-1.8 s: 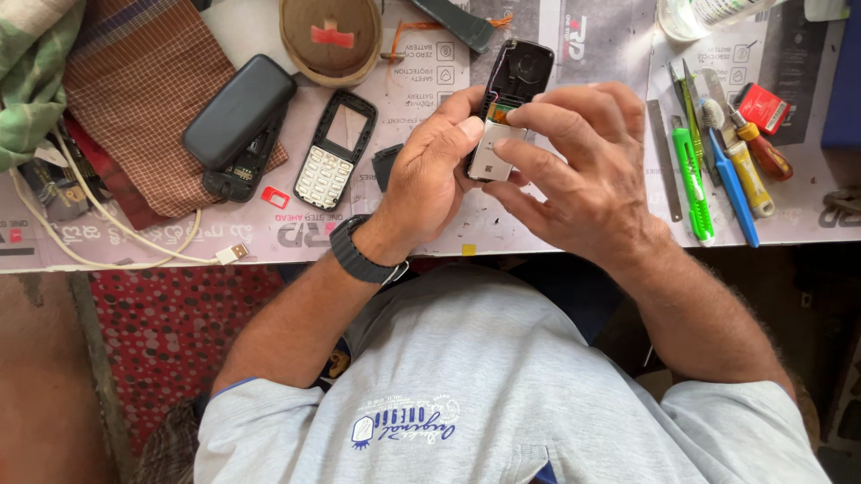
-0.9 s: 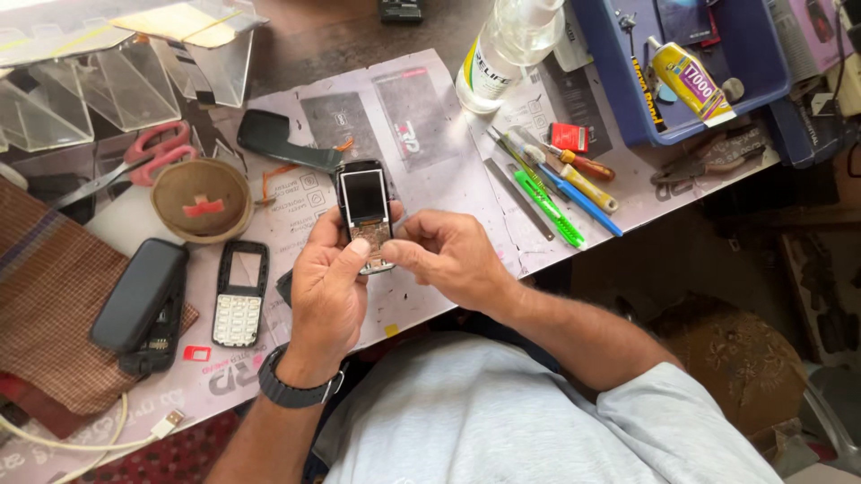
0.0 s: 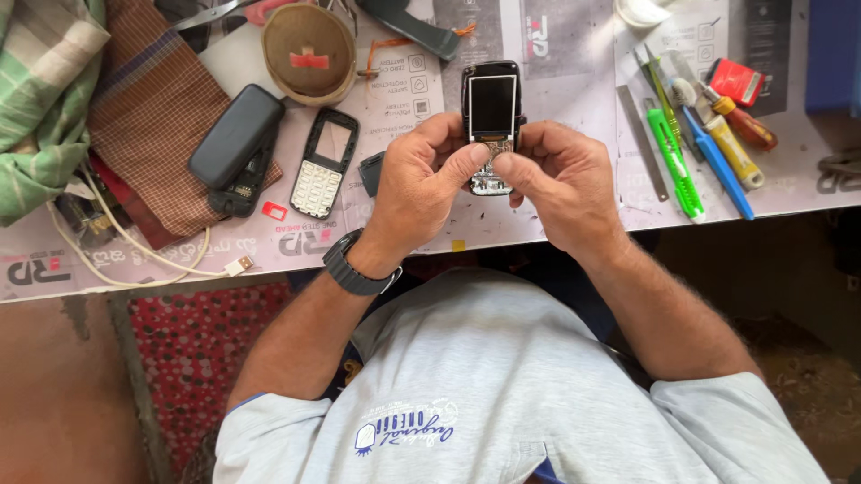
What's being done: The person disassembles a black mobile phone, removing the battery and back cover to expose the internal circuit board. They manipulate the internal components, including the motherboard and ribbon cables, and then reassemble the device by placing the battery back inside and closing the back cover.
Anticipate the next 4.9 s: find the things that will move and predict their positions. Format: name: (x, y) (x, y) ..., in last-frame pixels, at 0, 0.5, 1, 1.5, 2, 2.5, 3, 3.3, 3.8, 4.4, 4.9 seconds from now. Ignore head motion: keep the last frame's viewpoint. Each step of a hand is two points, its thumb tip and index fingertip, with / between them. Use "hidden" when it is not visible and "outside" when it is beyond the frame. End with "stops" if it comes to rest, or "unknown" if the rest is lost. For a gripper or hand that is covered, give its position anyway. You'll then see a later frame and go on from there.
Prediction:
opened black phone body with screen and circuit board: (491, 129) (493, 133) (491, 123) (488, 118) (490, 119) (492, 120) (490, 119) (486, 126) (477, 141) (475, 142) (468, 138)
left hand: (484, 149)/(491, 134) (485, 152)/(485, 144) (471, 140)/(490, 136) (472, 146)/(486, 128) (469, 170)/(475, 125) (454, 158)/(481, 133) (466, 167)/(479, 132) (478, 156)/(481, 126) (472, 155)/(475, 141) (459, 149)/(481, 136) (456, 146)/(470, 130)
right hand: (503, 159)/(498, 145) (499, 158)/(497, 151) (497, 169)/(492, 144) (496, 163)/(490, 139) (496, 161)/(491, 134) (501, 158)/(495, 134) (496, 161)/(491, 134) (492, 170)/(486, 145) (501, 148)/(523, 104) (482, 149)/(512, 129) (501, 161)/(510, 110)

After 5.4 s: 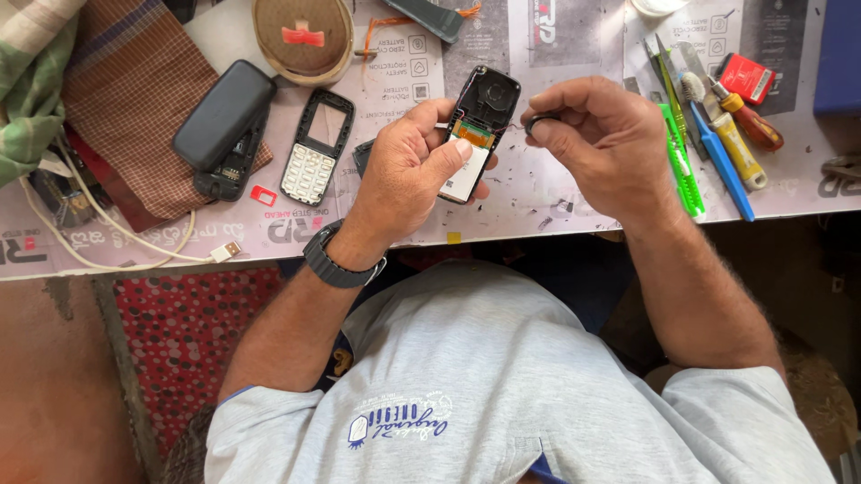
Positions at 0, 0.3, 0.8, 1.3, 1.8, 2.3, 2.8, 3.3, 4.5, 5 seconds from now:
opened black phone body with screen and circuit board: (475, 133) (470, 133) (474, 135) (483, 147) (487, 148) (484, 151) (482, 151) (491, 146) (483, 160) (457, 149)
small round phone speaker: (541, 124) (535, 117) (534, 111) (526, 118) (513, 119) (514, 123) (510, 120) (512, 112) (499, 122) (468, 104)
left hand: (465, 145)/(480, 116) (460, 143)/(474, 114) (464, 148)/(478, 118) (474, 160)/(489, 123) (477, 161)/(494, 126) (479, 163)/(497, 131) (476, 162)/(492, 133) (482, 162)/(491, 125) (482, 144)/(488, 139) (457, 146)/(465, 123)
right hand: (538, 131)/(538, 106) (536, 134)/(532, 89) (545, 130)/(542, 119) (538, 113)/(532, 98) (519, 112)/(517, 100) (517, 119)/(515, 103) (515, 120)/(510, 103) (512, 116)/(503, 92) (498, 120)/(493, 107) (514, 77)/(512, 73)

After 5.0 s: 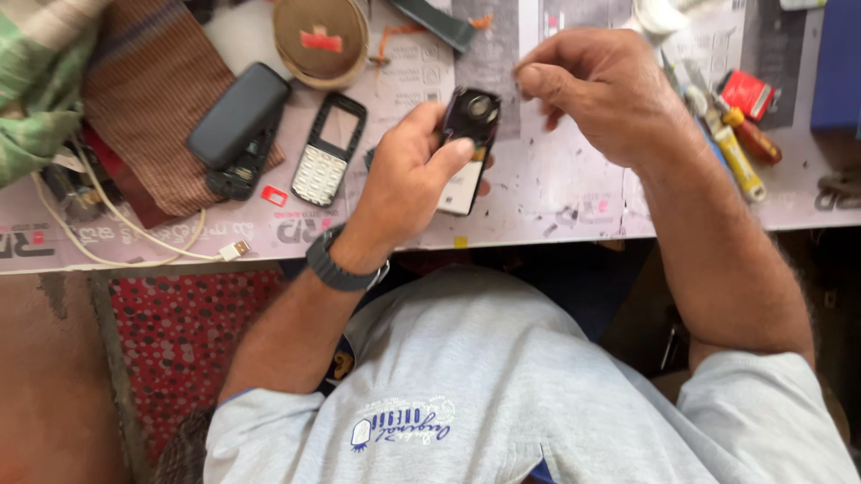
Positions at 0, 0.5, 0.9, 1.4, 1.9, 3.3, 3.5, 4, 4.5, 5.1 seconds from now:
opened black phone body with screen and circuit board: (465, 151) (305, 174) (307, 171) (393, 143) (420, 160) (474, 168) stops
small black plastic cover: (370, 159) (370, 159) (388, 182) (478, 144) (467, 173) (474, 138) (474, 137) (473, 134) stops
small round phone speaker: (478, 106) (291, 123) (294, 124) (388, 90) (421, 111) hidden hidden hidden hidden hidden
left hand: (466, 147)/(474, 125) (288, 173)/(297, 136) (300, 182)/(301, 135) (400, 141)/(400, 109) (453, 160)/(435, 130) (448, 136)/(492, 143) (448, 139)/(492, 136) (467, 147)/(493, 142) (466, 142)/(492, 138) (471, 134)/(488, 137)
right hand: (522, 81)/(520, 77) (461, 102)/(465, 99) (406, 190)/(396, 156) (488, 128)/(481, 107) (475, 195)/(477, 141) (484, 161)/(489, 119) (487, 159)/(488, 120) (481, 166)/(485, 121) (505, 140)/(493, 113) (491, 144)/(482, 113)

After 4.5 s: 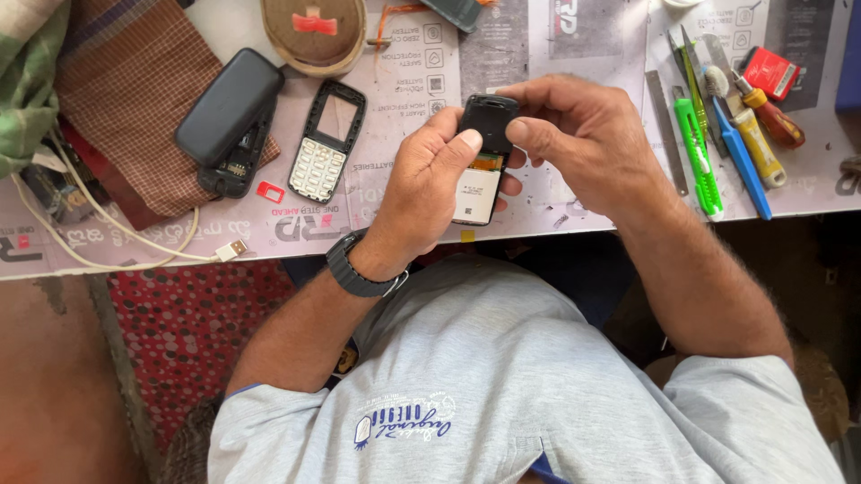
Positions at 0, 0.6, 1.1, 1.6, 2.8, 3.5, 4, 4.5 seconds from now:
opened black phone body with screen and circuit board: (482, 160) (481, 160) (481, 161) (483, 171) (482, 150) (471, 122) (510, 153) (499, 125)
small black plastic cover: (488, 122) (487, 120) (488, 123) (499, 137) (493, 116) (465, 87) (498, 120) (492, 89)
left hand: (472, 132)/(500, 127) (477, 124)/(495, 125) (485, 126)/(495, 134) (475, 127)/(495, 138) (482, 105)/(492, 115) (454, 84)/(470, 81) (493, 112)/(495, 97) (484, 98)/(492, 103)
right hand: (513, 130)/(500, 99) (499, 134)/(489, 99) (497, 134)/(496, 109) (496, 128)/(490, 126) (511, 128)/(484, 95) (501, 116)/(510, 79) (508, 137)/(505, 123) (507, 107)/(503, 103)

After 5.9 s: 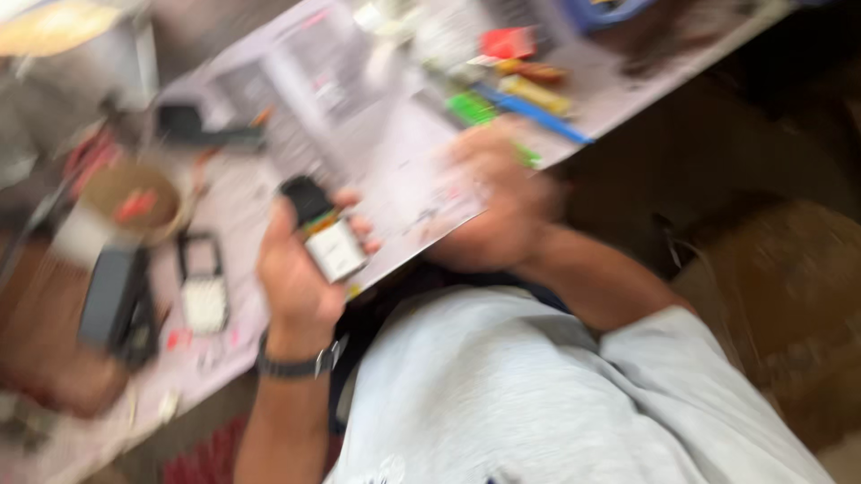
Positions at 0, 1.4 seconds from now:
left hand: (279, 209)/(326, 196) (316, 207)/(332, 192)
right hand: (426, 230)/(455, 185) (447, 197)/(456, 153)

